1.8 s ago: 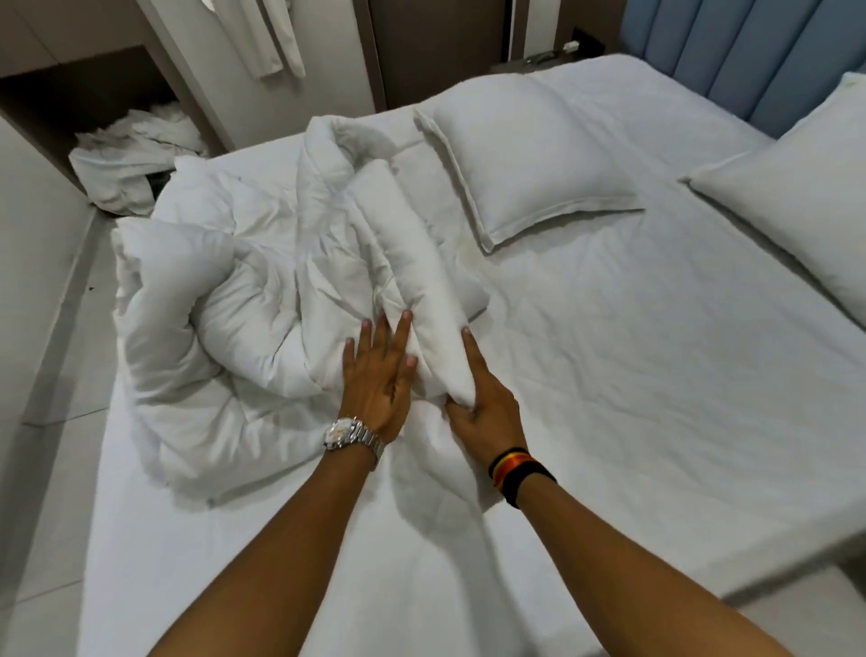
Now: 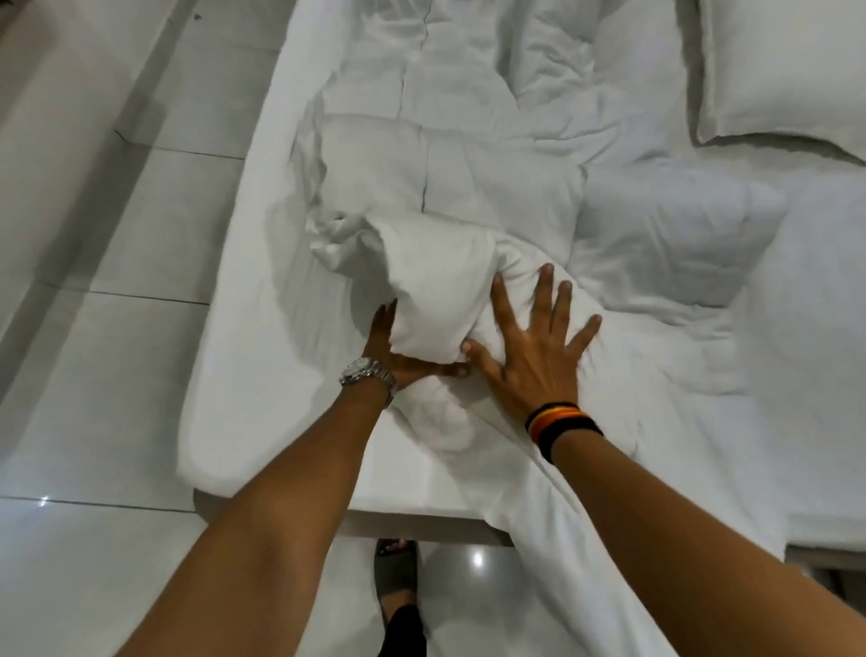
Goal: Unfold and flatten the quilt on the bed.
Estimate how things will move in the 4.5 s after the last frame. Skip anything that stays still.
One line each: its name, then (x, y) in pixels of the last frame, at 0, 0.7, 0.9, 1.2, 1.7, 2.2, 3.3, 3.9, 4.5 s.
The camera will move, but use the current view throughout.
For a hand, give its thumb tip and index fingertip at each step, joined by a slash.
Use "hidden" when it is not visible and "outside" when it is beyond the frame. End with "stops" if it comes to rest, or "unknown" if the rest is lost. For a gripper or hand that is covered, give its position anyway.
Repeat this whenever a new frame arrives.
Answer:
white quilt: (521, 251) (538, 345) (515, 376) (484, 342) (467, 275) (528, 293) (528, 293) (428, 39) outside
left hand: (469, 369)/(423, 303) (294, 637)/(229, 592) outside (235, 580)/(183, 534) (317, 371)/(293, 364) (220, 228)/(236, 269) outside/(299, 25) outside outside
right hand: (470, 340)/(506, 279) (368, 487)/(372, 419) (322, 600)/(312, 533) (319, 510)/(328, 444) (346, 358)/(370, 309) (326, 272)/(370, 233) (325, 9)/(377, 5) (363, 25)/(413, 26) outside

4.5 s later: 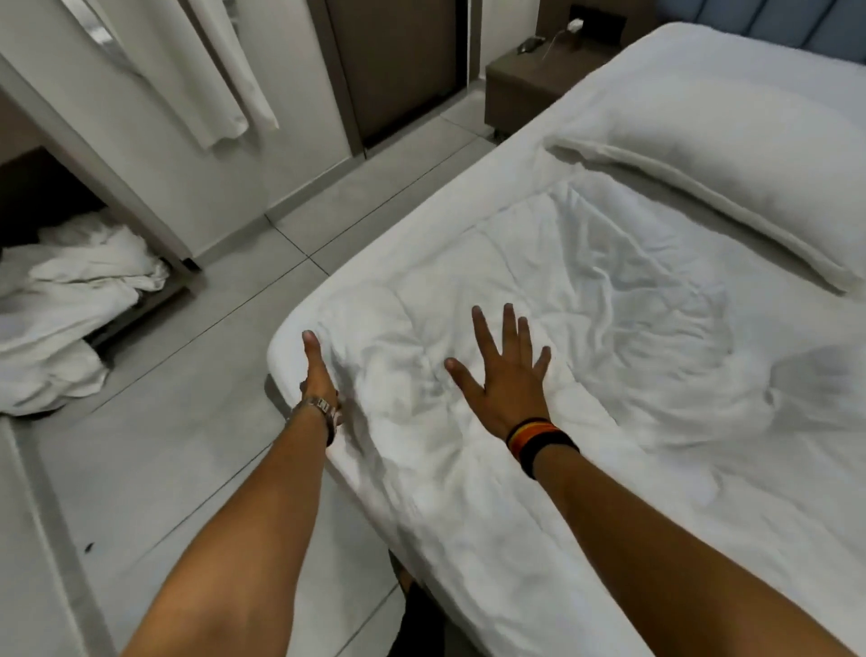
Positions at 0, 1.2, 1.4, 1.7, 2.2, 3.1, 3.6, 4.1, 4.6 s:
white quilt: (595, 420) (438, 284) (428, 275) (441, 286) (424, 281) (478, 218) (475, 190) (454, 227) (449, 246)
left hand: (308, 330)/(326, 380) (317, 224)/(297, 232) (380, 220)/(378, 227) (394, 243)/(390, 225) (416, 210)/(418, 202) (467, 168)/(494, 145) (447, 150)/(470, 145) (389, 212)/(425, 210) (353, 270)/(388, 277)
right hand: (450, 359)/(479, 309) (363, 270)/(395, 249) (383, 247)/(414, 236) (391, 256)/(421, 244) (385, 240)/(418, 237) (453, 171)/(481, 179) (425, 167)/(449, 181) (349, 238)/(352, 259) (320, 274)/(285, 319)

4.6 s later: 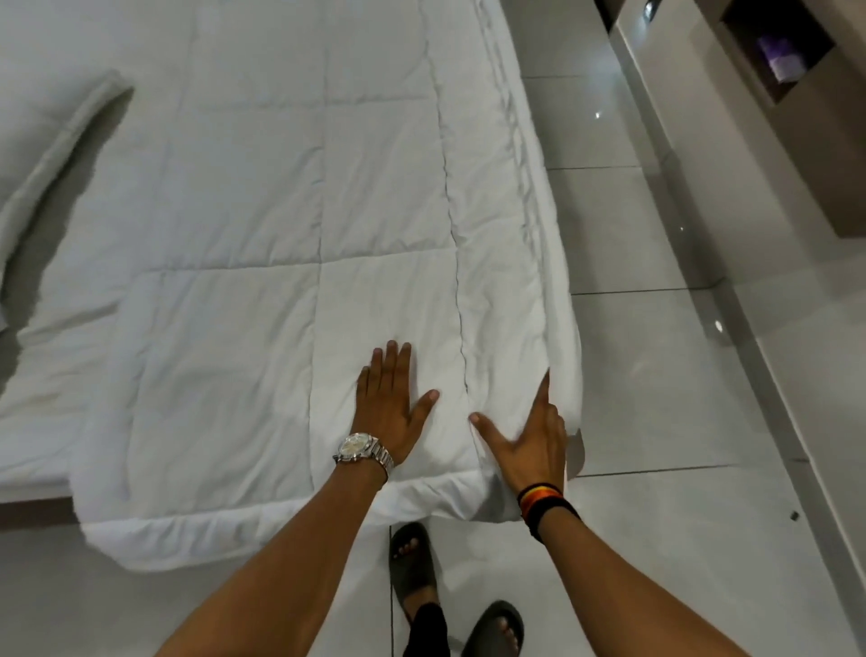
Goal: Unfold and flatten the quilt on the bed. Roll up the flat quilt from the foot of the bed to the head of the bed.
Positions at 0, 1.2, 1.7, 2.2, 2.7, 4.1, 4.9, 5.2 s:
white quilt: (332, 257) (325, 292) (332, 339) (276, 299) (296, 128) (274, 314) (258, 161) (282, 178)
left hand: (431, 390)/(403, 345) (184, 510)/(171, 552) (204, 470)/(228, 461) (91, 539)/outside (121, 175)/(23, 146) (124, 540)/(23, 545) (95, 290)/(49, 286) (159, 245)/(96, 319)
right hand: (475, 412)/(554, 371) (490, 459)/(543, 497) (487, 441)/(519, 469) (504, 506)/(611, 497) (443, 141)/(504, 112) (483, 499)/(587, 485) (420, 270)/(489, 256) (422, 231)/(509, 273)

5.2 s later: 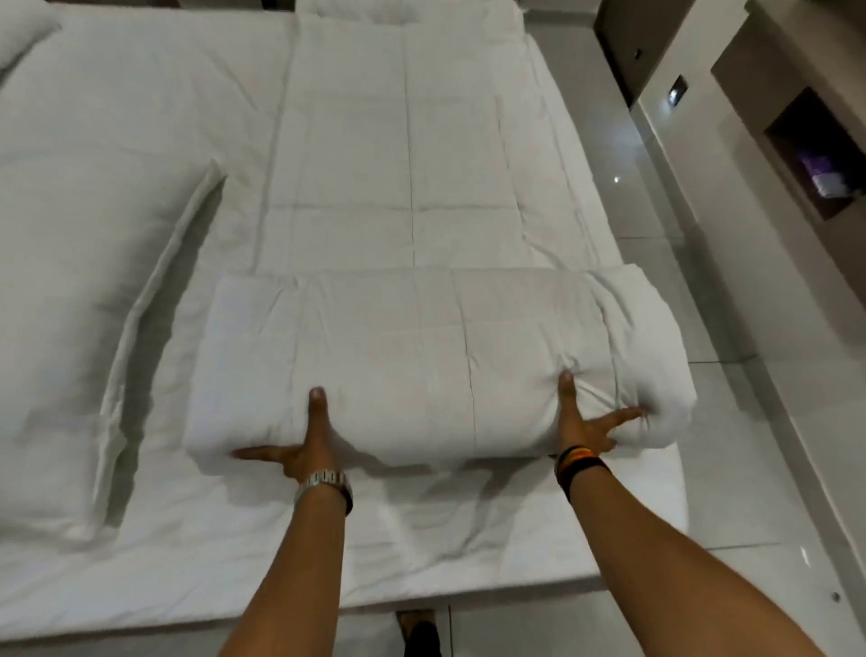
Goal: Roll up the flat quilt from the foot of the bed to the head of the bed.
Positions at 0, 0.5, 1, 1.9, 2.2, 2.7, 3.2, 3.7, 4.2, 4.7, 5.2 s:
white quilt: (433, 318) (440, 336) (474, 587) (434, 288) (428, 299) (434, 457) outside (434, 342) (426, 312) (467, 433) (473, 417)
left hand: (322, 388)/(240, 450) (337, 415)/(242, 446) outside (336, 342)/(249, 403) (352, 357)/(259, 402) (326, 544)/(202, 598) outside (330, 455)/(260, 464) (359, 368)/(268, 413) (351, 498)/(211, 519) (346, 392)/(305, 360)
right hand: (563, 373)/(638, 410) (555, 393)/(635, 403) outside (536, 333)/(618, 368) (519, 344)/(600, 370) (548, 518)/(642, 533) outside (552, 409)/(626, 397) (514, 345)/(601, 392) (584, 449)/(683, 467) (585, 357)/(612, 306)

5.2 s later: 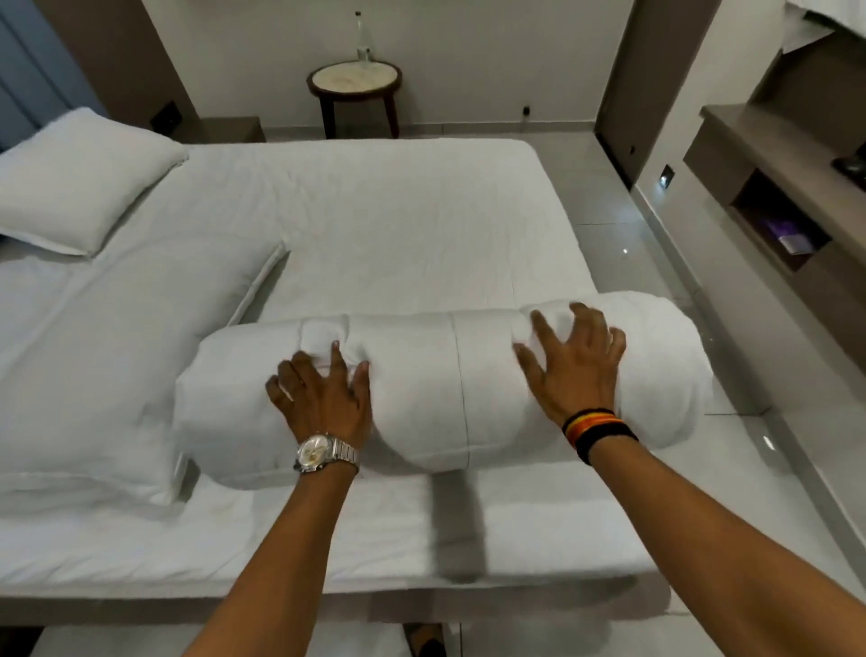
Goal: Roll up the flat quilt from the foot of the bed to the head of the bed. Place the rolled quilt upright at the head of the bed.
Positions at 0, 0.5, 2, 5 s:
white quilt: (447, 389) (452, 440) (406, 458) outside
left hand: (360, 367)/(336, 351) (393, 359)/(365, 333) (424, 371)/(368, 417) outside
right hand: (521, 344)/(543, 312) (480, 363)/(496, 330) (415, 324)/(404, 314) outside

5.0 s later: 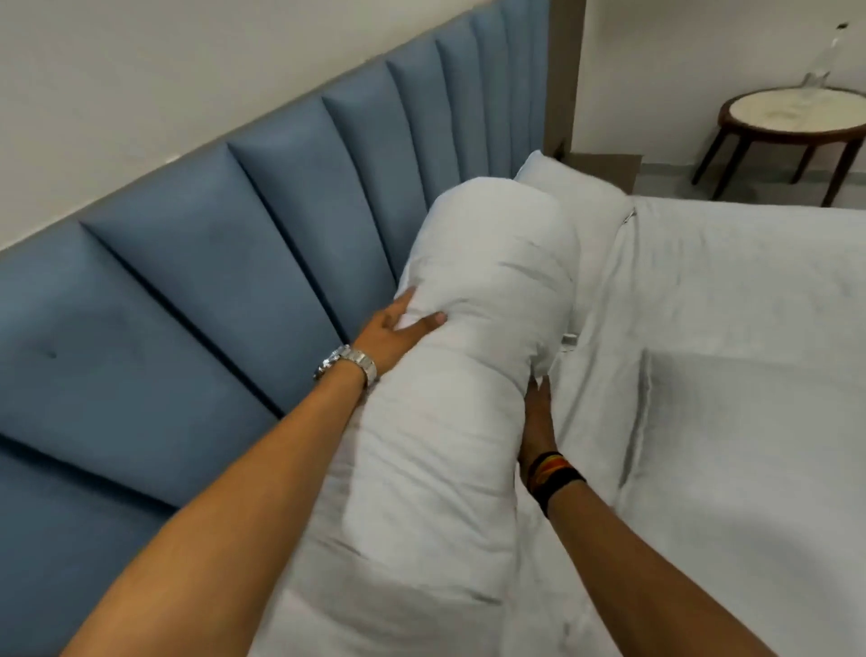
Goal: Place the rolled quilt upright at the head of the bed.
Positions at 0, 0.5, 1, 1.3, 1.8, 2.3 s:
white quilt: (453, 413) (455, 466) (457, 470) (412, 463) (388, 413) (388, 413)
white pillow: (751, 494) (751, 494) (751, 494) (751, 494) (771, 609) (661, 498)
left hand: (449, 311)/(418, 285) (430, 450)/(396, 397) (442, 445)/(409, 402) (500, 463)/(475, 415) (724, 594)/(649, 532) (674, 377)/(634, 327)
right hand: (530, 369)/(543, 374) (414, 349)/(446, 316) (427, 360)/(453, 331) (571, 439)/(598, 405) outside outside

